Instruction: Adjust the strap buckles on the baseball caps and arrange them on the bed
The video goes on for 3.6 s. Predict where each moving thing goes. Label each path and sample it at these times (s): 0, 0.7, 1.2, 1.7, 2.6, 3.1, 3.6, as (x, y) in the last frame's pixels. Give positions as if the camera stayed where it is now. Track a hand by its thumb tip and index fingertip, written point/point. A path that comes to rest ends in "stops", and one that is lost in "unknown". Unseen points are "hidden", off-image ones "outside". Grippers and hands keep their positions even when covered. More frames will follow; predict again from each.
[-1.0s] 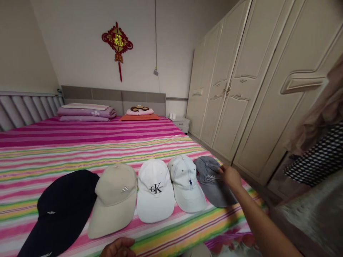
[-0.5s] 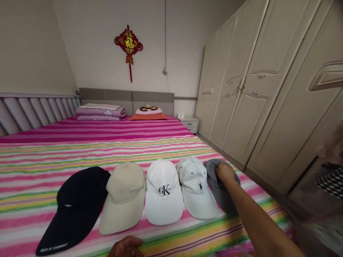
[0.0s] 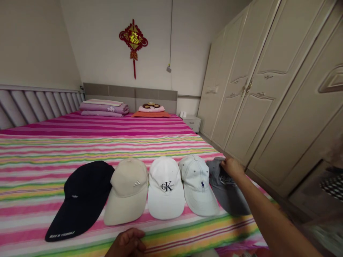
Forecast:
left hand: (141, 237)/(142, 237) (142, 238)/(142, 236) outside outside (110, 223)/(107, 232) (101, 230)/(102, 231) (105, 230)/(104, 230)
right hand: (222, 162)/(225, 162) (229, 169)/(229, 175) unknown

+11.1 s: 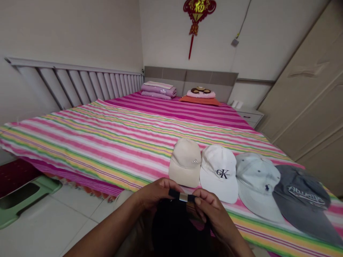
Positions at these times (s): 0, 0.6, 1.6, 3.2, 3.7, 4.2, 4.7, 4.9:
navy baseball cap: (180, 227) (179, 229) (165, 216) (161, 194) (123, 170) (142, 141) (138, 147) (137, 148)
left hand: (180, 197)/(183, 195) (181, 201)/(183, 200) (158, 181)/(162, 179) (140, 220)/(147, 209) (107, 183)/(106, 175) (126, 151)/(128, 146) (124, 152)/(124, 153) (123, 153)/(123, 155)
right hand: (193, 196)/(194, 204) (191, 199)/(194, 207) (195, 177)/(191, 180) (188, 152)/(187, 155) (179, 185)/(172, 188) (186, 190)/(182, 194) (188, 188)/(187, 190) (190, 181)/(193, 182)

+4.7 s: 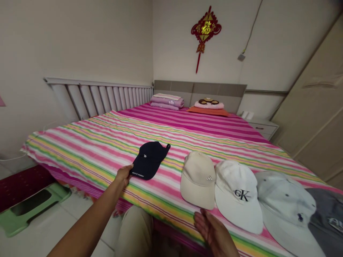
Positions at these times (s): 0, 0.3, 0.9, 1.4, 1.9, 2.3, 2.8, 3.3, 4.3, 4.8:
navy baseball cap: (149, 159) (149, 160) (155, 166) stops
beige baseball cap: (198, 178) (198, 178) (192, 191) (190, 238) outside outside outside (190, 249) (195, 228) (166, 205)
left hand: (135, 163)/(135, 165) (134, 165)/(134, 167) (168, 177)/(176, 184) (178, 195)/(181, 190) (196, 212)/(195, 206) (203, 221)/(205, 217) (203, 222)/(195, 222) (185, 195)/(180, 201) (169, 225)/(177, 231) (136, 209)/(142, 202)
right hand: (204, 209)/(202, 211) (205, 201)/(208, 202) (205, 224)/(207, 220) (240, 235)/(216, 225) (216, 219)/(216, 226) (216, 221)/(217, 228) (214, 222)/(216, 230) (216, 220)/(209, 221) (215, 185)/(213, 183) (211, 189)/(213, 190)

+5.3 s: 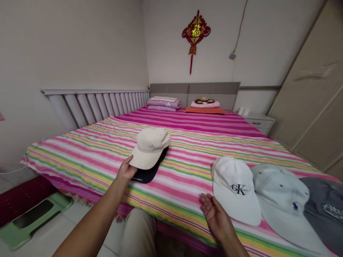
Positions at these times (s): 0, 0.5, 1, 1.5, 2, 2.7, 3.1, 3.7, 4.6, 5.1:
beige baseball cap: (150, 147) (146, 161) stops
white CK baseball cap: (236, 188) (236, 188) (236, 188) (233, 182) (204, 211) (210, 254) (210, 256) (204, 239) (211, 220) (160, 156)
left hand: (133, 157)/(136, 152) (130, 170)/(133, 167) (128, 179)/(128, 180) (167, 209)/(166, 209) (177, 177)/(178, 171) (195, 207)/(194, 203) (196, 207)/(195, 209) (188, 183)/(187, 188) (186, 244)/(195, 232) (142, 172)/(143, 162)
right hand: (210, 195)/(209, 195) (211, 196)/(208, 196) (219, 209)/(216, 209) (238, 207)/(243, 207) (229, 256)/(217, 233) (216, 207)/(221, 223) (218, 208)/(224, 222) (225, 197)/(225, 207) (234, 164)/(235, 169) (237, 194)/(240, 193)

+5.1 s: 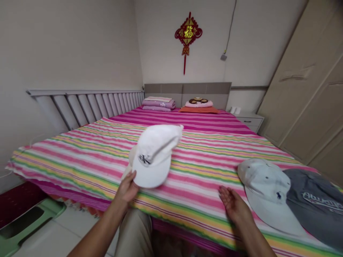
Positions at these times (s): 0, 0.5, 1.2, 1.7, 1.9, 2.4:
white CK baseball cap: (154, 155) (139, 153) (139, 159) (138, 162) stops
pale blue polo baseball cap: (268, 192) (268, 192) (268, 192) (268, 192) (268, 192) (236, 186)
left hand: (137, 171)/(137, 162) (126, 165)/(128, 160) (124, 168)/(125, 166) unknown
right hand: (228, 188)/(231, 187) (228, 190)/(229, 190) (228, 190)/(229, 190) (254, 214)/(256, 214) (280, 230)/(287, 230) (249, 208)/(246, 201)

